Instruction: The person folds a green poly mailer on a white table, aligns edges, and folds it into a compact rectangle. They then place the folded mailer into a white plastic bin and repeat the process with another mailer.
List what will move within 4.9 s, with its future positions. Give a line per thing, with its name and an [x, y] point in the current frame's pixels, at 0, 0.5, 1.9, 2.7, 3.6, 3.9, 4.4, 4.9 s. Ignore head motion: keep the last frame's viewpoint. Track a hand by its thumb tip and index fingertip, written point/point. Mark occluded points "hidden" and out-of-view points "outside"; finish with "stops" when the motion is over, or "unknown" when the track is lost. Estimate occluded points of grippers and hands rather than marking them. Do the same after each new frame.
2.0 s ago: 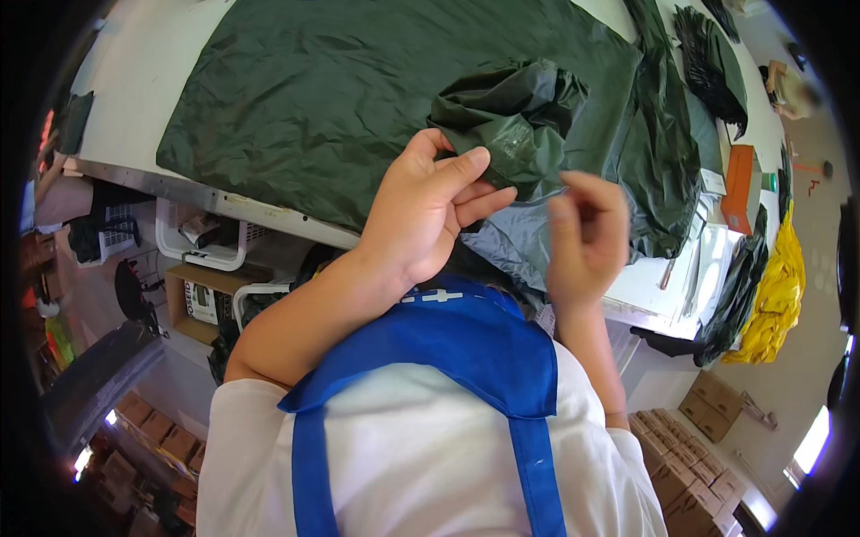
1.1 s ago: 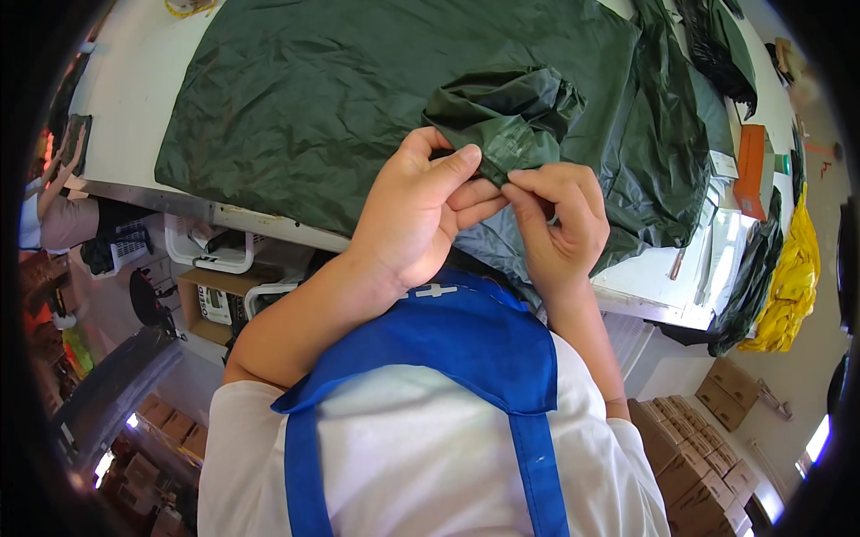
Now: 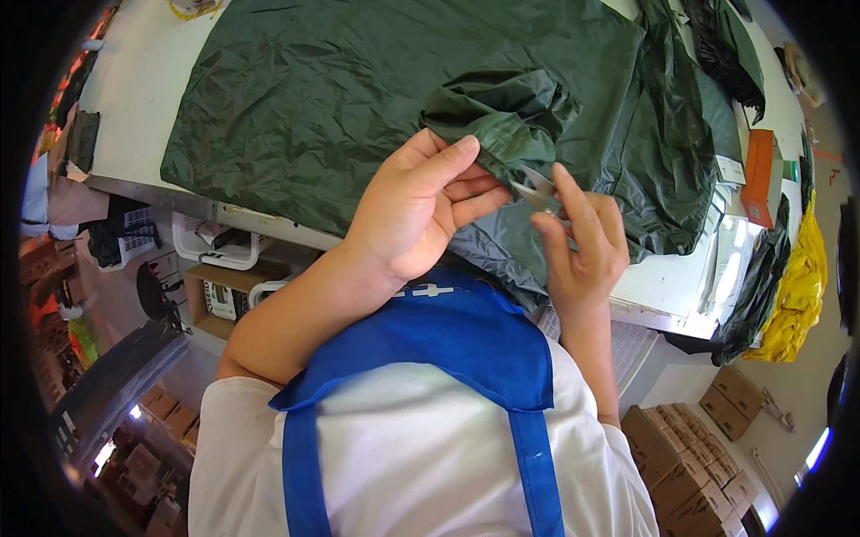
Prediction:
dark green raincoat: [430, 118] [418, 119] [373, 127] [385, 132] [433, 145] [431, 156] [410, 141] [385, 135]
pink-handled thread snips: [542, 196] [520, 189] [659, 286] stops
left hand: [465, 135]/[485, 136] [456, 140]/[474, 139] [353, 203]/[356, 181] [318, 142]/[295, 124] [490, 265]/[496, 270] [499, 271]/[498, 289] [249, 179]/[228, 169] [223, 163]/[200, 169]
right hand: [528, 216]/[559, 169] [508, 209]/[534, 167] [442, 206]/[455, 199] [520, 267]/[489, 238] [619, 204]/[623, 196] [625, 192]/[635, 203] [495, 256]/[521, 224] [505, 298]/[524, 262]

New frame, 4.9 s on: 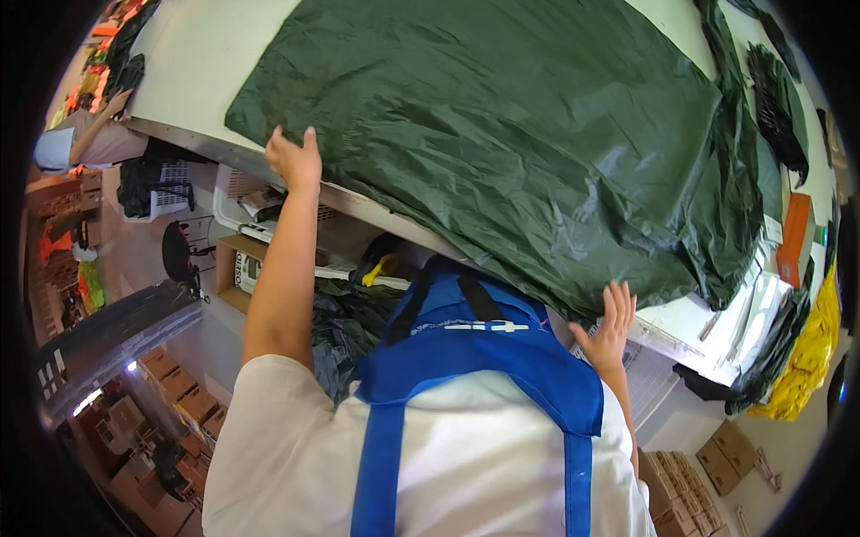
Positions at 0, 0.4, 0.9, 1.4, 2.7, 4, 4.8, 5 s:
dark green raincoat: [504, 141] [498, 149] [511, 122] [545, 122] [508, 135] [474, 146] [526, 115] [522, 117]
left hand: [306, 130]/[278, 130] [288, 162]/[276, 158] [324, 38]/[308, 35] [610, 241]/[627, 221] [505, 187]/[518, 151] [334, 96]/[335, 72] [555, 166]/[537, 154] [564, 162]/[536, 159]
right hand: [580, 319]/[607, 288] [606, 327]/[602, 301] [721, 203]/[725, 193] [686, 174]/[688, 173] [680, 213]/[691, 199] [693, 229]/[693, 231] [653, 103]/[657, 107] [661, 87]/[668, 94]

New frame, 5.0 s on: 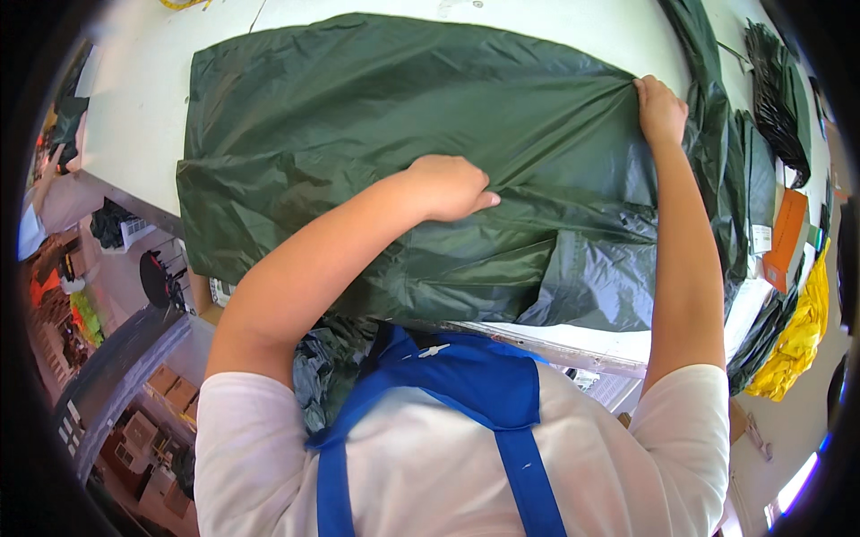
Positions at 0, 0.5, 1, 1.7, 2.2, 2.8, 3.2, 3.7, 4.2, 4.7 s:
dark green raincoat: [450, 141] [411, 134] [392, 177] [456, 162] [547, 168] [571, 163] [595, 155] [606, 197] [590, 198] [553, 190]
left hand: [495, 205]/[464, 199] [488, 197]/[461, 176] [343, 163]/[319, 155] [337, 23]/outside [675, 184]/[692, 154] [688, 181]/[701, 151] [694, 191]/[700, 164] [511, 118]/[510, 65] [657, 127]/[636, 99] [639, 89]/[641, 58]
right hand: [637, 81]/[646, 87] [650, 80]/[661, 76] [588, 197]/[595, 189] [576, 207]/[584, 200] [709, 95]/[723, 98] [724, 70]/[730, 76] [721, 122]/[724, 97] [719, 261]/[736, 239] [711, 259]/[712, 253] [692, 266]/[692, 243]

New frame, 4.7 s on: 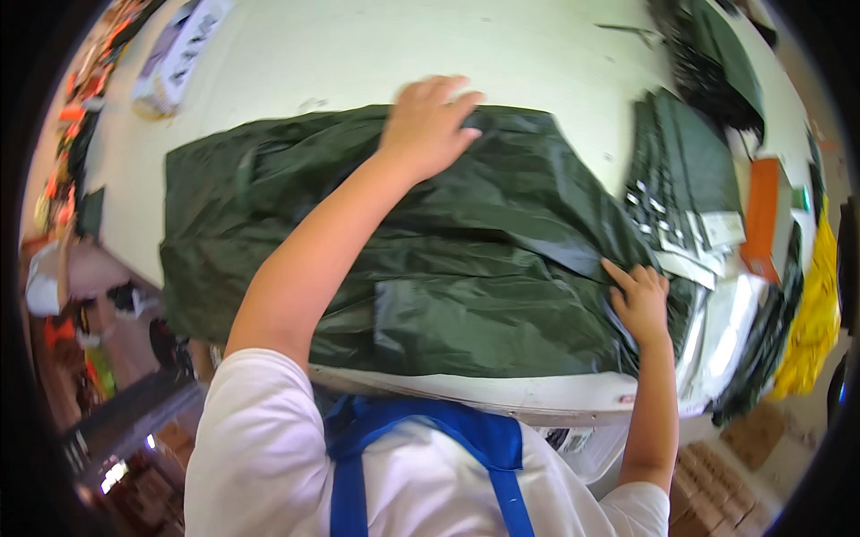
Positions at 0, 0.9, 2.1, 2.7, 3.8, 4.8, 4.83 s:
dark green raincoat: [430, 248] [279, 312] [347, 246] [349, 243] [342, 239] [299, 277] [289, 283]
left hand: [466, 120]/[458, 87] [284, 266]/[300, 237] [251, 184]/[252, 174] [239, 193]/[251, 179] [252, 142]/[258, 133] [239, 176]/[231, 172] [226, 207]/[216, 208]
right hand: [619, 290]/[612, 263] [337, 320]/[333, 285] [517, 167]/[524, 133] [516, 183]/[520, 141] [495, 165]/[489, 128] [588, 199]/[575, 174] [595, 243]/[582, 217]

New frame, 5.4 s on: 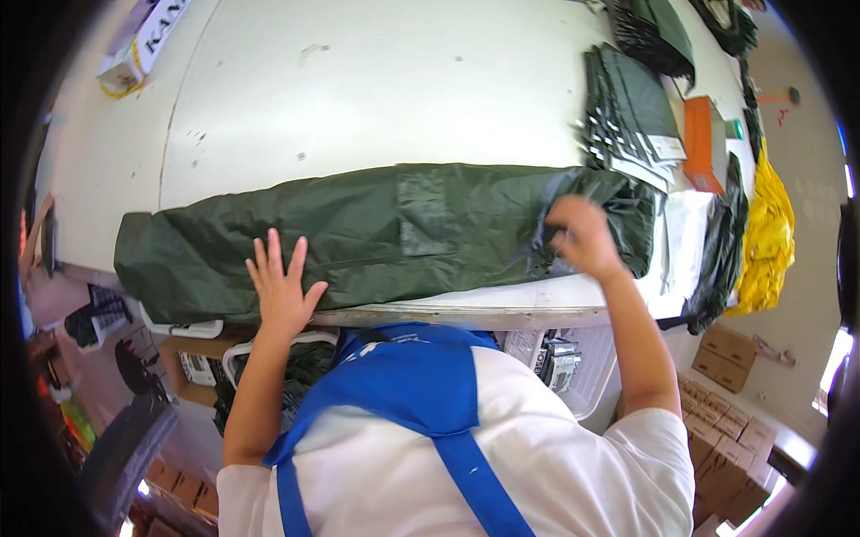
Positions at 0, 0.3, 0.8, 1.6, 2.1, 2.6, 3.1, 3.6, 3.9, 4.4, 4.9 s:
dark green raincoat: [390, 235] [423, 235] [385, 227] [284, 218] [264, 222] [274, 219] [247, 213] [227, 230] [226, 231] [235, 233] [250, 238]
left hand: [323, 281]/[304, 239] [321, 275]/[305, 236] [343, 261]/[333, 217] [162, 264]/[158, 257] [140, 261]/[148, 255] [168, 249]/[170, 242] [163, 223]/[146, 221] [157, 226]/[155, 212] [190, 234]/[183, 223] [187, 247]/[175, 235] [190, 241]/[181, 236]
right hand: [570, 238]/[566, 213] [631, 199]/[629, 181] [635, 222]/[627, 188] [411, 281]/[380, 241] [422, 275]/[387, 261] [404, 280]/[374, 260] [258, 259]/[230, 238] [176, 231]/[162, 205] [174, 193]/[194, 178] [201, 197]/[200, 193] [169, 214]/[195, 221]

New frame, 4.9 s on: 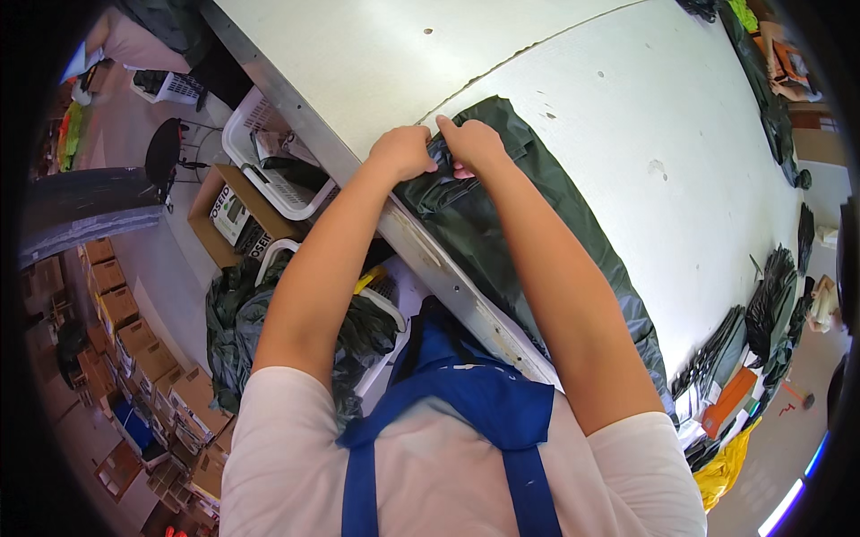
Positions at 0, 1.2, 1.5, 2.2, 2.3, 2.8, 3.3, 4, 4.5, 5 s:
dark green raincoat: [504, 242] [623, 395] [628, 395] [624, 388] [612, 371] [629, 391] [634, 392] [651, 431] [649, 422] [645, 415]
pink-handled thread snips: hidden hidden hidden [600, 459] [600, 459] [600, 459] [600, 459] [600, 459] [606, 461] [651, 463]
left hand: [429, 166]/[419, 149] [610, 362]/[624, 338] [613, 366]/[628, 338] [567, 367]/[577, 344] [556, 409]/[564, 392] [614, 357]/[643, 340] [607, 312]/[602, 280] [617, 445]/[648, 442] [603, 433]/[635, 430] [639, 386]/[630, 382]
right hand: [439, 121]/[453, 156] [638, 433]/[642, 425] [642, 428]/[646, 421] [647, 428]/[651, 427] [647, 427]/[651, 427] [649, 414]/[668, 409] [659, 419]/[680, 419] [646, 425]/[652, 405] [601, 458]/[604, 459] [655, 437]/[644, 426]

